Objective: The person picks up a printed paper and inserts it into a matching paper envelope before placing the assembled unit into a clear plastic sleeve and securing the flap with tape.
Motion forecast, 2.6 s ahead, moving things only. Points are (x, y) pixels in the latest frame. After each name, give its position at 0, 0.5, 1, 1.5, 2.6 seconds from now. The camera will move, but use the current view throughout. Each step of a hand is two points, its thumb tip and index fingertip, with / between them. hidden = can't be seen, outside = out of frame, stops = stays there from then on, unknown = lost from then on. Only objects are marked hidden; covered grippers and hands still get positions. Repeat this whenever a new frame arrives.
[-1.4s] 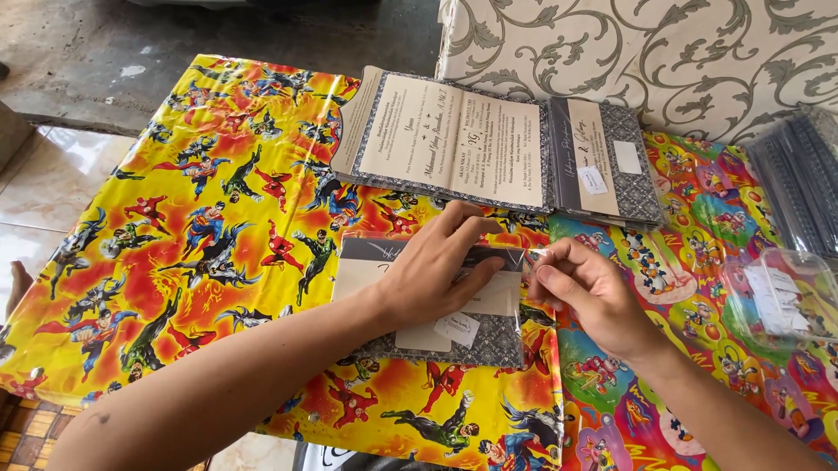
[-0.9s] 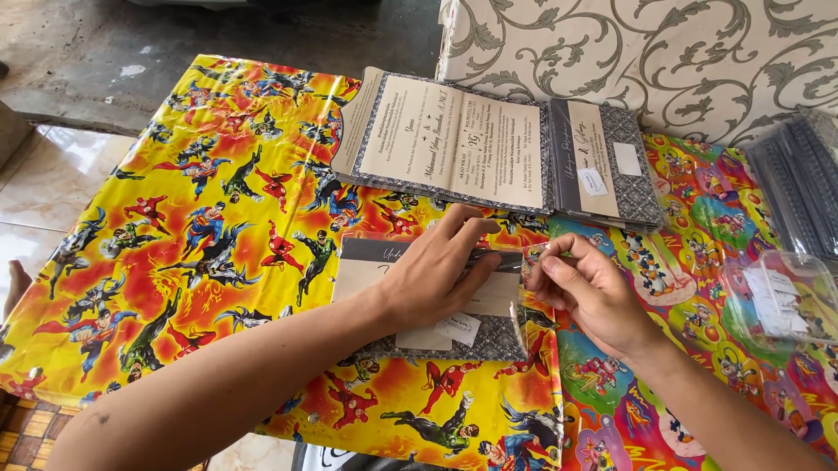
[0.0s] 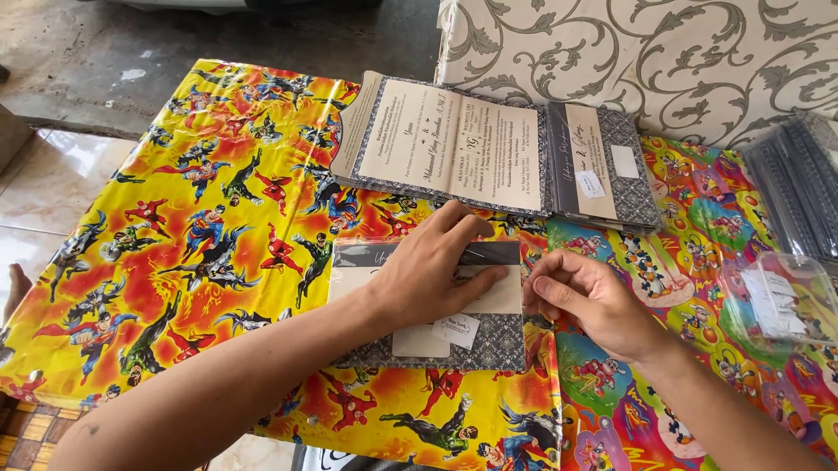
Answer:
left hand: (498, 272)/(490, 232) (504, 281)/(502, 235) (512, 292)/(506, 242) (506, 252)/(481, 231) (501, 256)/(482, 255)
right hand: (538, 281)/(527, 284) (531, 293)/(519, 289) (528, 302)/(509, 287) (527, 326)/(502, 295) (538, 314)/(528, 322)

